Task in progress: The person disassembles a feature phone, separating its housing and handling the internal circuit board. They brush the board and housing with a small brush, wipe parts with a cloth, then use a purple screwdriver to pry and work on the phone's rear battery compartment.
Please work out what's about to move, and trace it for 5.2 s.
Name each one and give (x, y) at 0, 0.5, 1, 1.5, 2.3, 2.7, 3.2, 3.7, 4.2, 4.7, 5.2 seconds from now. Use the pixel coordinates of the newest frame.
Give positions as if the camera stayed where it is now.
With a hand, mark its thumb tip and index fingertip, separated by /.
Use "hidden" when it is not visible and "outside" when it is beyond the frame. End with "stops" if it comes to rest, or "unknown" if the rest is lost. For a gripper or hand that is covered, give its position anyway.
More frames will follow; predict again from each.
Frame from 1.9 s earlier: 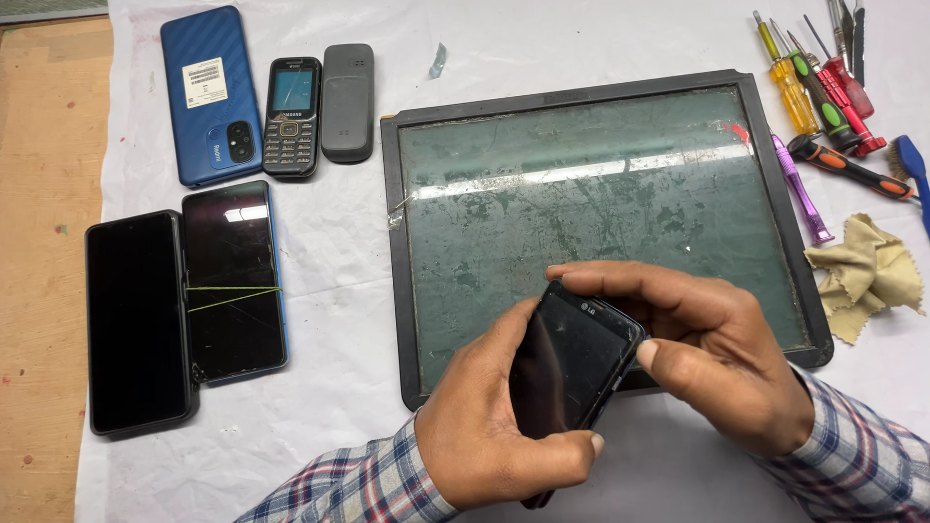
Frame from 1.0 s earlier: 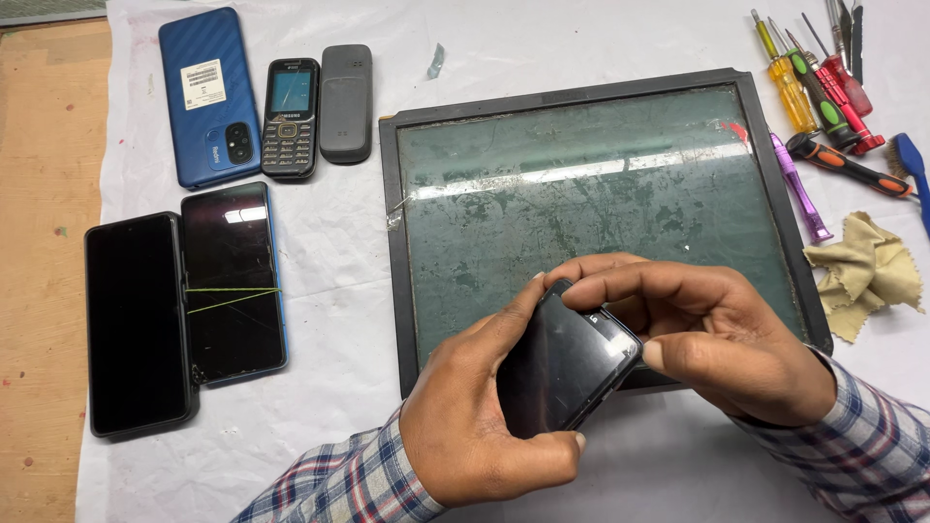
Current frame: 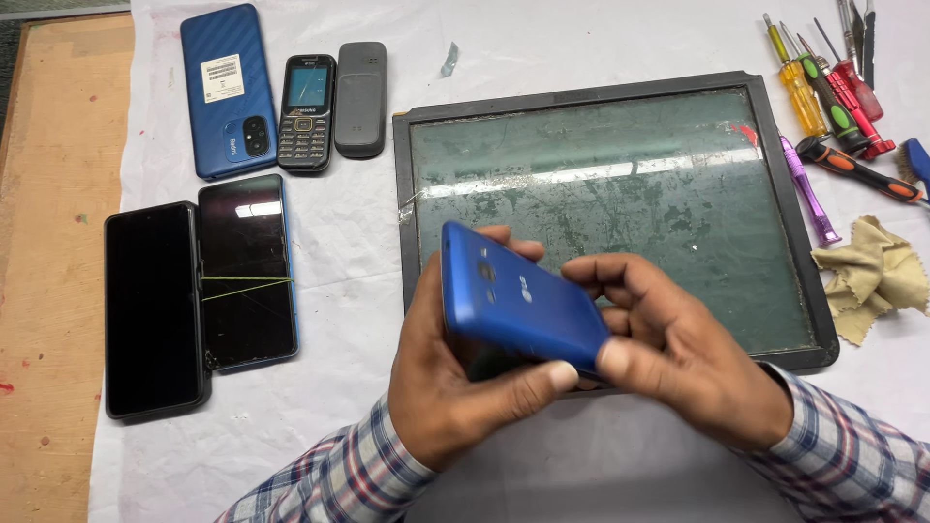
black LG smartphone body: (516, 323) (587, 363) (606, 348) (562, 352) (572, 344) (566, 349) stops
blue LG back cover: (523, 302) (618, 363) (648, 349) (585, 353) (585, 338) (581, 341) stops
left hand: (560, 374)/(498, 232) (621, 400)/(641, 394) (576, 359)/(646, 343) (527, 377)/(558, 273) (529, 363)/(547, 252) (509, 345)/(546, 256) (516, 348)/(553, 259) (511, 336)/(564, 262) (501, 311)/(549, 250) (493, 322)/(555, 252) (500, 316)/(532, 242)
right hand: (613, 355)/(575, 278) (659, 314)/(567, 330) (652, 351)/(571, 320) (594, 415)/(579, 285) (589, 412)/(580, 278) (578, 407)/(578, 293) (586, 411)/(583, 288) (570, 402)/(585, 293) (571, 400)/(576, 287) (579, 388)/(577, 288) (576, 386)/(570, 292)

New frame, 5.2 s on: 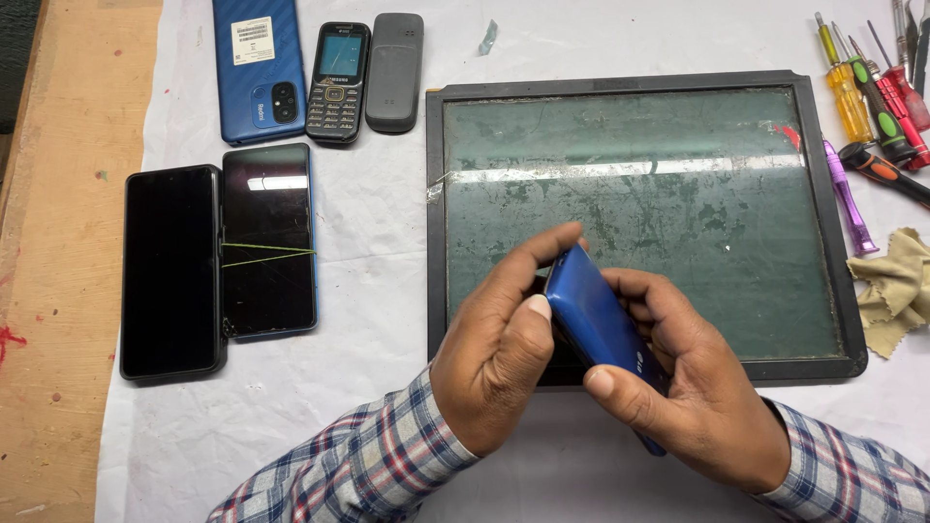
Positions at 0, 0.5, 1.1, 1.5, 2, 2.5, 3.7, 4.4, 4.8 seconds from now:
black LG smartphone body: (593, 349) (582, 334) (587, 324) (603, 314) (585, 285) (570, 274) (570, 270) (578, 284) (582, 295)
blue LG back cover: (606, 337) (594, 321) (607, 314) (662, 300) (776, 218) outside outside stops
left hand: (537, 304)/(565, 232) (546, 300)/(554, 215) (575, 304)/(564, 202) (583, 316)/(547, 217) (543, 318)/(509, 198) (533, 332)/(500, 197) (526, 332)/(495, 199) (543, 335)/(521, 207) (536, 351)/(536, 242)
right hand: (599, 381)/(594, 286) (601, 413)/(591, 274) (610, 394)/(603, 270) (653, 350)/(637, 256) (755, 270)/(756, 178) (897, 122)/outside outside (627, 347)/(635, 216) (629, 338)/(628, 220)

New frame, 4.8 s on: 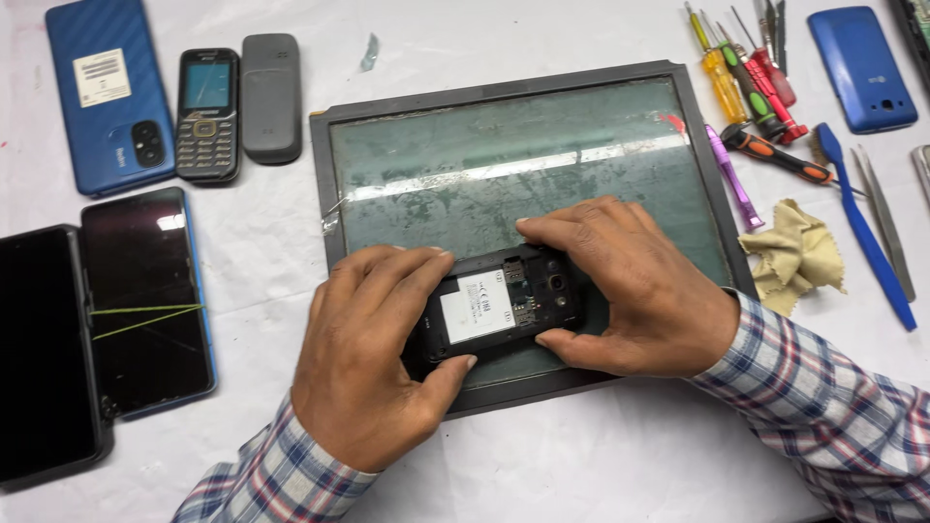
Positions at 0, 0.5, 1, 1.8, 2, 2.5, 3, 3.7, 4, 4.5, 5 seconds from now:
purple screwdriver: (732, 176) (732, 176) (732, 176) (732, 176) (731, 179) (747, 105) (405, 300) (399, 308) (399, 312) (418, 322) (469, 358)
left hand: (458, 367)/(439, 257) (470, 369)/(433, 256) (478, 366)/(439, 255) (462, 346)/(442, 264) (464, 352)/(441, 264) (472, 355)/(445, 244) (485, 356)/(456, 244) (488, 360)/(459, 245) (489, 358)/(460, 244) (487, 357)/(459, 245) (540, 353)/(546, 314)
right hand: (548, 339)/(526, 224) (699, 173)/(714, 144) (759, 199)/(781, 199) (741, 183)/(768, 186) (738, 200)/(762, 195) (804, 115)/(798, 118) (636, 314)/(638, 272) (602, 325)/(602, 289) (599, 331)/(605, 290) (580, 341)/(591, 300) (584, 335)/(549, 313)

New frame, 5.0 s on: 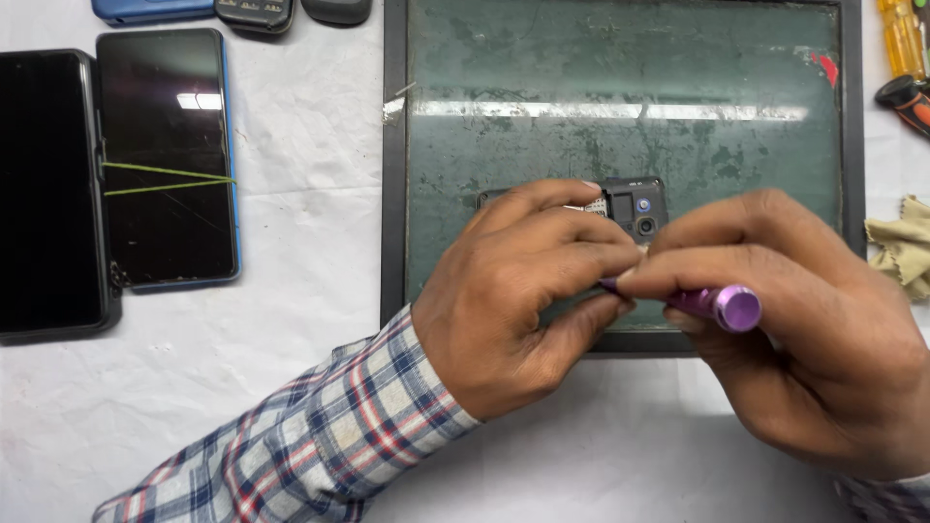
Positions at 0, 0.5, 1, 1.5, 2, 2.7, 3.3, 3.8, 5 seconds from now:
black LG smartphone body: (581, 225) (594, 228) (572, 234) (572, 235) (571, 235) (572, 236) (568, 234) (580, 242) (592, 209)
purple screwdriver: (686, 298) (708, 268) (656, 270) (651, 268) (665, 262) (725, 140) (724, 159) (808, 198) (733, 257)
left hand: (616, 310)/(636, 267) (632, 301)/(630, 262) (529, 281)/(558, 154) (531, 283)/(555, 157) (533, 285)/(558, 158) (524, 286)/(534, 128) (515, 281)/(534, 138) (549, 288)/(538, 174) (510, 302)/(569, 194)
right hand: (674, 300)/(643, 267) (645, 289)/(741, 278) (670, 301)/(658, 242) (673, 284)/(671, 261) (668, 274)/(656, 229) (722, 161)/(719, 99) (723, 168)/(734, 110) (855, 200)/(838, 181) (811, 181)/(774, 219)

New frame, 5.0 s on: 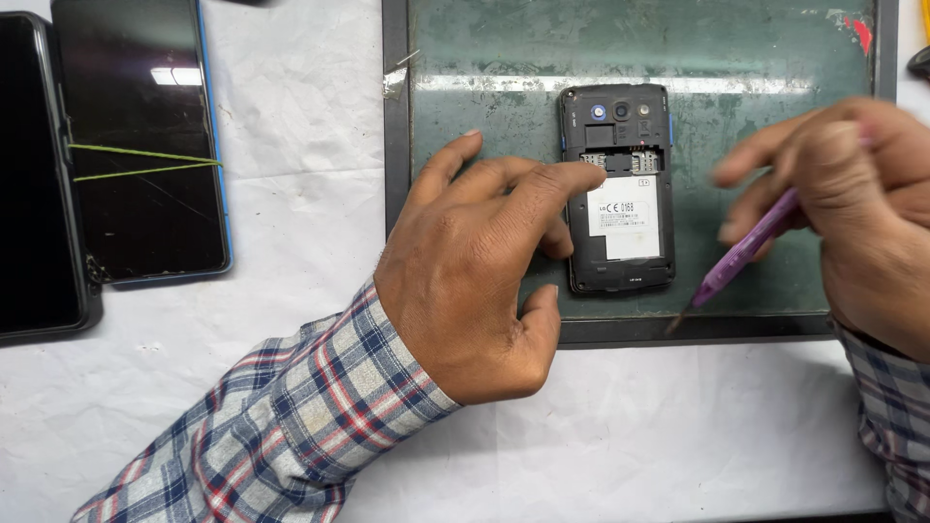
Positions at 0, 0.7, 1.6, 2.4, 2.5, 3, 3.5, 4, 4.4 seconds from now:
purple screwdriver: (756, 237) (743, 283) (734, 284) (703, 271) (701, 270) (657, 278) (690, 270) (650, 277) (694, 262)
left hand: (527, 290)/(594, 172) (530, 284)/(616, 178) stops
right hand: (847, 155)/(801, 196) (788, 304)/(788, 223) (697, 314)/(752, 288) (694, 308)/(740, 264) (698, 304)/(732, 266) (692, 319)/(676, 257) (688, 302)/(699, 254) (692, 310)/(672, 261) (675, 302)/(708, 246)

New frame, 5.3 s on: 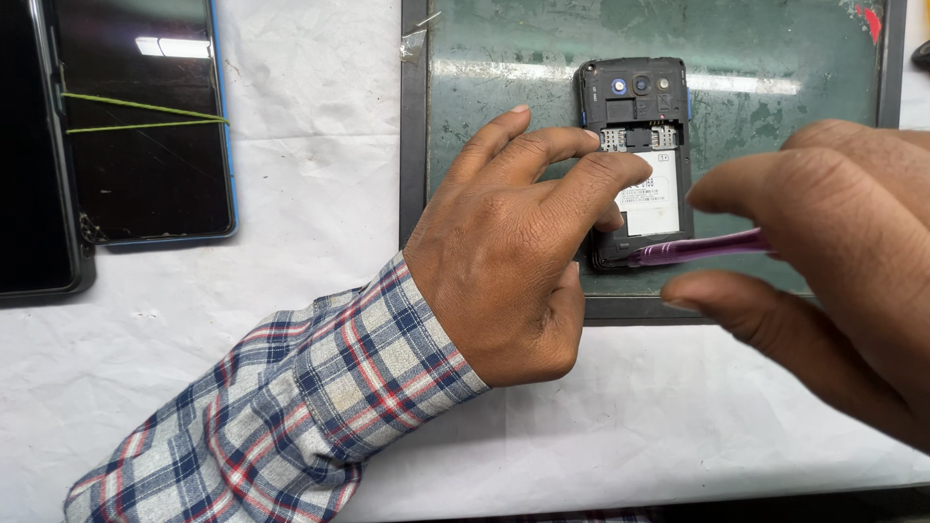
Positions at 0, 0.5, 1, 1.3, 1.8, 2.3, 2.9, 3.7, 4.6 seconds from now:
purple screwdriver: (727, 244) (679, 256) (724, 251) (717, 252) (673, 259) (727, 248) (771, 250) (833, 238) (810, 254)
left hand: (549, 262)/(639, 155) (547, 262)/(636, 157) (546, 262)/(635, 156) (544, 265)/(637, 156) (546, 265)/(637, 155) (546, 258)/(636, 155) (570, 268)/(635, 194) (605, 304)/(596, 300) (599, 309)/(594, 305)
right hand: (692, 308)/(706, 206) (702, 282)/(709, 255) (686, 309)/(697, 220) (712, 273)/(699, 211) (713, 259)/(682, 226) (702, 267)/(711, 206) (766, 257)/(775, 212) (825, 232)/(842, 198) (807, 252)/(809, 227)

